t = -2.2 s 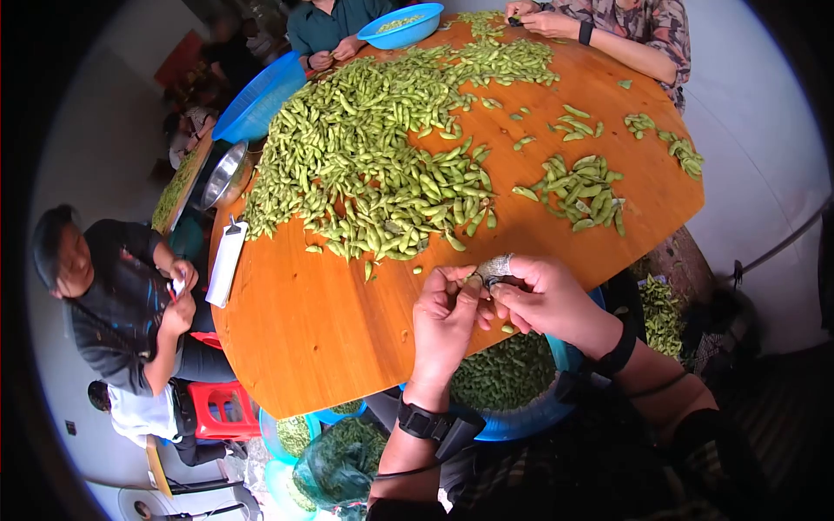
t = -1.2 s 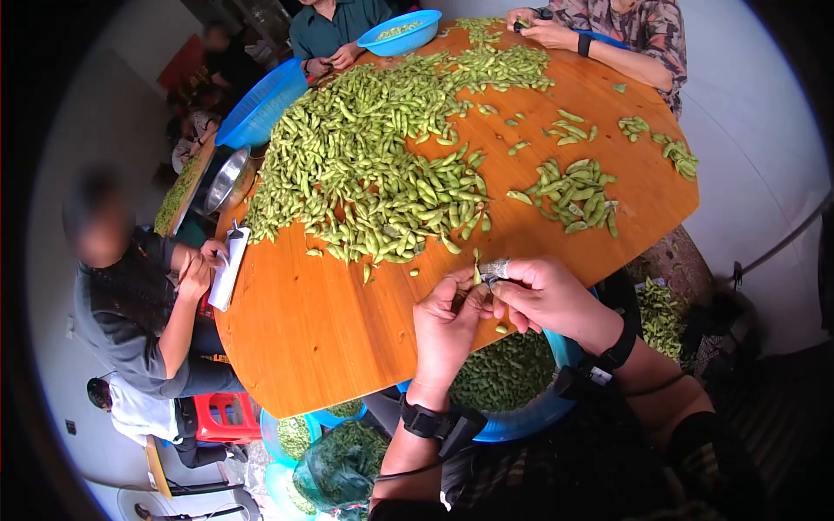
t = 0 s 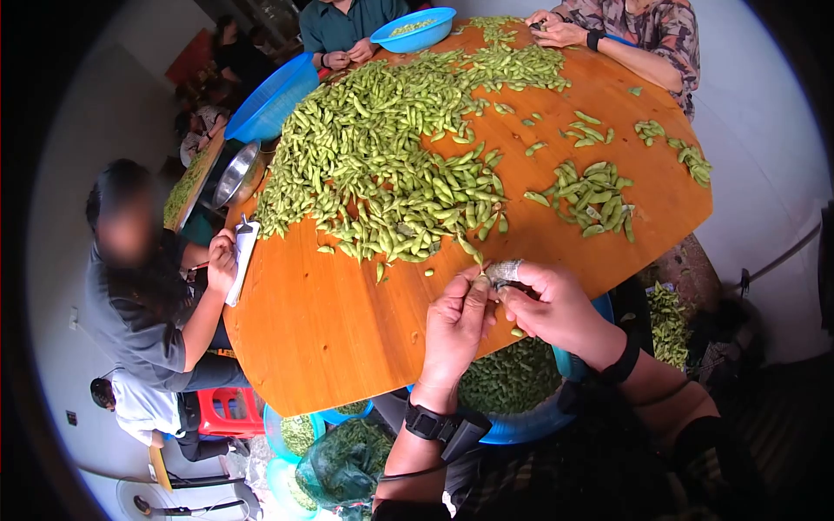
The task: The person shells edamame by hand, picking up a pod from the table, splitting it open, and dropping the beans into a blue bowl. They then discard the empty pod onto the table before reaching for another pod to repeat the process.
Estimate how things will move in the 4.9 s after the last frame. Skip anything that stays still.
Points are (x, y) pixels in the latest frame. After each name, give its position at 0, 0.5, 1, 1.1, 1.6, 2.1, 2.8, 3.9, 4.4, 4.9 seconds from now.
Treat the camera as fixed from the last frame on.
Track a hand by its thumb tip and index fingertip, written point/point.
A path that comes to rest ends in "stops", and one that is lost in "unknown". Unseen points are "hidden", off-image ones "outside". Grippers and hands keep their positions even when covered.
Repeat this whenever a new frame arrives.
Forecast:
small knife with teal handle: (521, 289) (610, 274) (619, 275) (614, 274) (531, 284) (526, 281) (529, 273) (616, 252) (589, 290) (555, 310)
green edamame pod: (485, 274) (566, 206) (564, 210) (558, 217) hidden hidden hidden hidden hidden hidden
green edamame pod: hidden hidden hidden hidden (494, 272) (490, 279) (492, 273) (595, 242) hidden hidden
green edamame pod: hidden hidden hidden hidden hidden hidden hidden (563, 249) (529, 286) (515, 300)
left hand: (484, 284)/(493, 267) (485, 366)/(505, 341) (471, 251)/(477, 236) (479, 251)/(477, 240) (493, 289)/(490, 260) (490, 290)/(492, 277) (480, 288)/(489, 274) (566, 260)/(558, 248) (527, 287)/(529, 263) (509, 309)/(505, 263)
right hand: (502, 295)/(490, 290) (587, 216)/(576, 220) (591, 222)/(582, 224) (586, 232)/(568, 224) (515, 287)/(511, 299) (512, 287)/(504, 290) (512, 278)/(496, 270) (609, 254)/(599, 243) (576, 295)/(578, 292) (538, 319)/(536, 325)

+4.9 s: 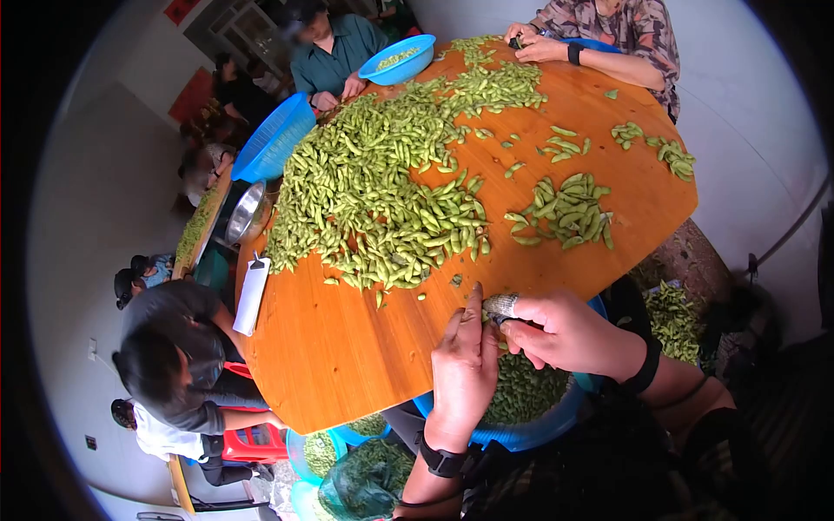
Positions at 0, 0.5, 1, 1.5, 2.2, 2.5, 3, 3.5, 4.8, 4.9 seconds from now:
small knife with teal handle: (524, 323) (508, 314) (493, 321) (584, 302) (622, 253) (621, 255) (623, 258) (539, 280) (548, 335) (544, 334)
green edamame pod: (487, 317) (471, 317) (458, 317) (514, 252) hidden hidden hidden hidden hidden hidden
green edamame pod: hidden hidden hidden hidden hidden hidden hidden (501, 277) (475, 308) (473, 306)
left hand: (486, 325)/(476, 284) (475, 326)/(467, 296) (456, 320)/(461, 308) (445, 366)/(460, 352) (427, 303)/(425, 298) (486, 304)/(482, 302) (460, 246)/(445, 240) (495, 289)/(493, 264) (464, 312)/(473, 294) (459, 309)/(470, 290)
right hand: (507, 332)/(508, 338) (490, 323)/(483, 324) (479, 325)/(475, 321) (544, 249)/(527, 241) (598, 203)/(590, 206) (599, 201)/(590, 205) (601, 205)/(589, 203) (527, 285)/(512, 286) (499, 305)/(494, 317) (494, 304)/(489, 315)

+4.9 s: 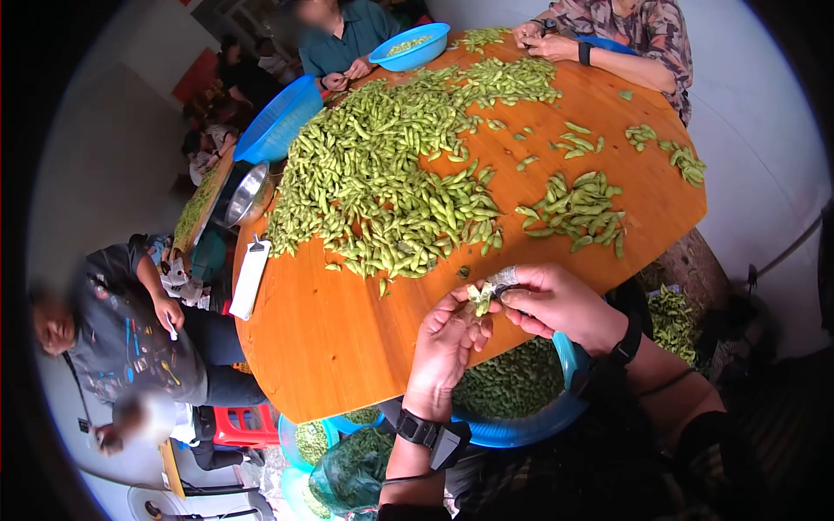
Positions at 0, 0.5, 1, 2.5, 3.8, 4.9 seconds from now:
small knife with teal handle: (554, 332) (535, 344) (540, 336) (520, 308) hidden (609, 271)
green edamame pod: (482, 300) (465, 296) (478, 278) hidden hidden hidden
green edamame pod: hidden hidden hidden (489, 308) (478, 322) hidden
left hand: (468, 302)/(480, 283) (450, 293)/(466, 284) (478, 315)/(470, 295) (485, 316)/(473, 275) (477, 320)/(495, 300) (538, 310)/(539, 293)
right hand: (505, 299)/(499, 310) (488, 301)/(475, 300) (498, 286)/(483, 275) (503, 317)/(495, 320) (503, 334)/(499, 331) (579, 223)/(574, 226)

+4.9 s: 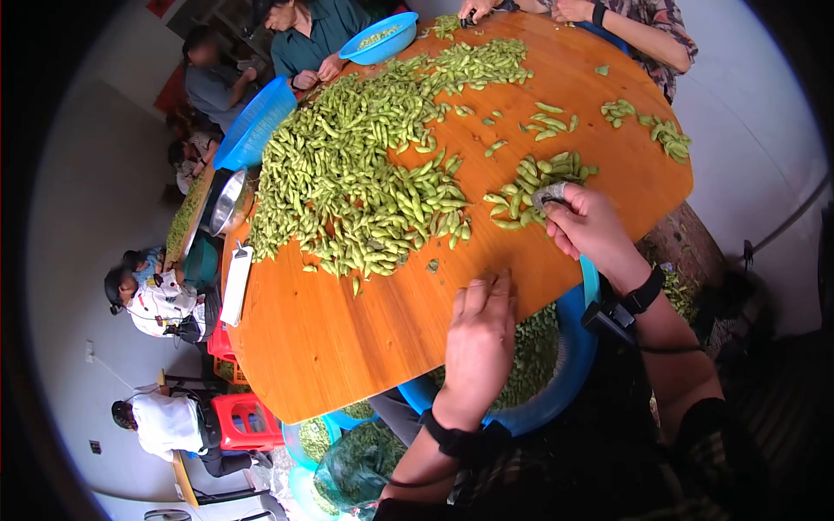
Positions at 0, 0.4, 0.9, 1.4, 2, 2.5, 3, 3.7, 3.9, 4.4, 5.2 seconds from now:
small knife with teal handle: (584, 258) (585, 261) (516, 278) (505, 291) (534, 322) (488, 309) (578, 274) (532, 269) (520, 280) stops
green edamame pod: hidden hidden (479, 269) (470, 282) (463, 286) (451, 292) (538, 197) hidden hidden hidden hidden
green edamame pod: hidden hidden hidden (481, 252) (481, 252) (481, 252) (481, 252) (485, 264) (483, 273) stops
left hand: (506, 303)/(505, 286) (456, 246)/(450, 237) (483, 282)/(478, 255) (474, 296)/(471, 270) (455, 290)/(468, 269) (447, 294)/(460, 283) (452, 337)/(465, 326) (489, 274)/(481, 263) (485, 285)/(479, 269) (481, 287)/(475, 275) (485, 287)/(478, 283)
right hand: (549, 208)/(544, 212) (551, 214)/(546, 215) (502, 284)/(503, 294) (488, 294)/(489, 306) (485, 291)/(478, 298) (470, 310)/(460, 297) (557, 210)/(545, 212) (520, 273)/(502, 265) (504, 286)/(507, 299) (495, 279)/(489, 283) (500, 285)/(492, 287)

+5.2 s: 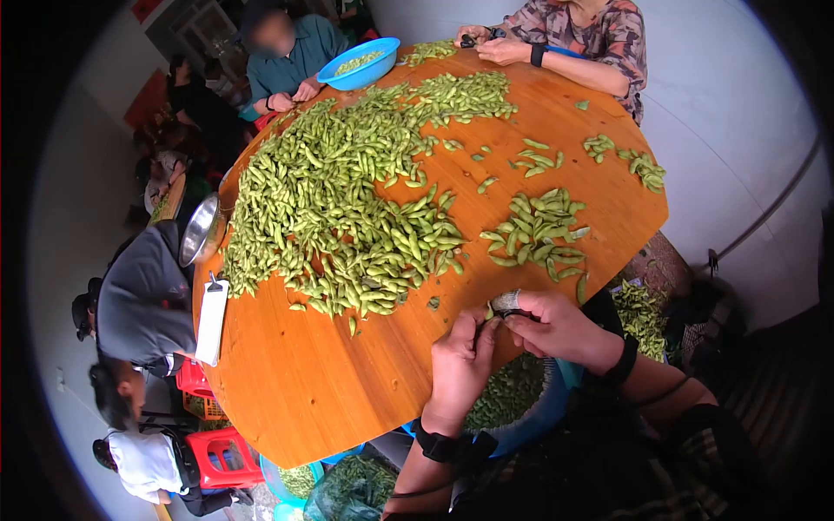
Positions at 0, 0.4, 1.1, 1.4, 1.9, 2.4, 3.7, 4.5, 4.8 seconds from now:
small knife with teal handle: (521, 315) (523, 318) (515, 328) (516, 334) (516, 327) (515, 339) (557, 256) (504, 320) (503, 314)
green edamame pod: (489, 311) (491, 314) (477, 323) (477, 325) (480, 337) (483, 339) hidden hidden hidden
left hand: (493, 322)/(486, 319) (492, 324)/(484, 319) (486, 324)/(481, 322) (482, 327)/(476, 316) (480, 347)/(480, 334) (481, 353)/(483, 353) (451, 248)/(452, 239) (474, 329)/(475, 319) (465, 326)/(467, 313)
right hand: (510, 320)/(501, 322) (510, 326)/(511, 333) (500, 335)/(495, 337) (500, 335)/(494, 328) (492, 340)/(508, 332) (497, 348)/(506, 345) (552, 263)/(539, 255) (489, 328)/(483, 335) (486, 325)/(480, 330)

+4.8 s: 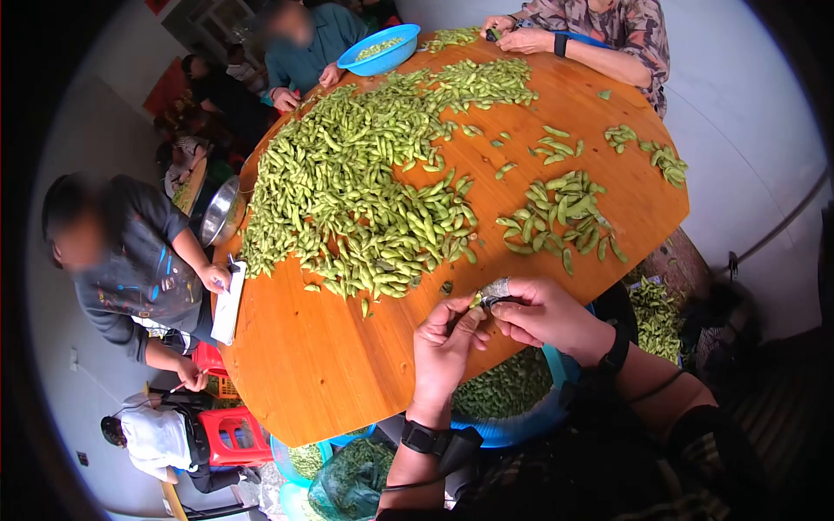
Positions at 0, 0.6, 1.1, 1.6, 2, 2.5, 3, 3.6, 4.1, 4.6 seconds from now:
small knife with teal handle: (513, 302) (505, 305) (570, 309) (598, 281) (523, 270) (507, 300) (544, 328) (499, 306) (581, 290) (593, 290)
green edamame pod: (477, 301) (465, 297) (518, 247) hidden hidden hidden hidden hidden hidden hidden
green edamame pod: hidden hidden hidden hidden (461, 263) (471, 295) (473, 301) (461, 305) (530, 234) hidden
left hand: (475, 312)/(478, 299) (475, 303)/(478, 287) (471, 353)/(485, 342) (436, 231)/(427, 226) (462, 277)/(456, 263) (476, 306)/(469, 278) (463, 301)/(473, 280) (471, 303)/(475, 289) (482, 375)/(497, 362) (406, 290)/(409, 276)
right hand: (496, 312)/(490, 317) (487, 314)/(477, 307) (538, 255)/(525, 246) (572, 232)/(564, 234) (515, 275)/(498, 272) (492, 305)/(488, 313) (497, 302)/(492, 313) (483, 312)/(474, 310) (551, 239)/(544, 246) (562, 242)/(549, 241)

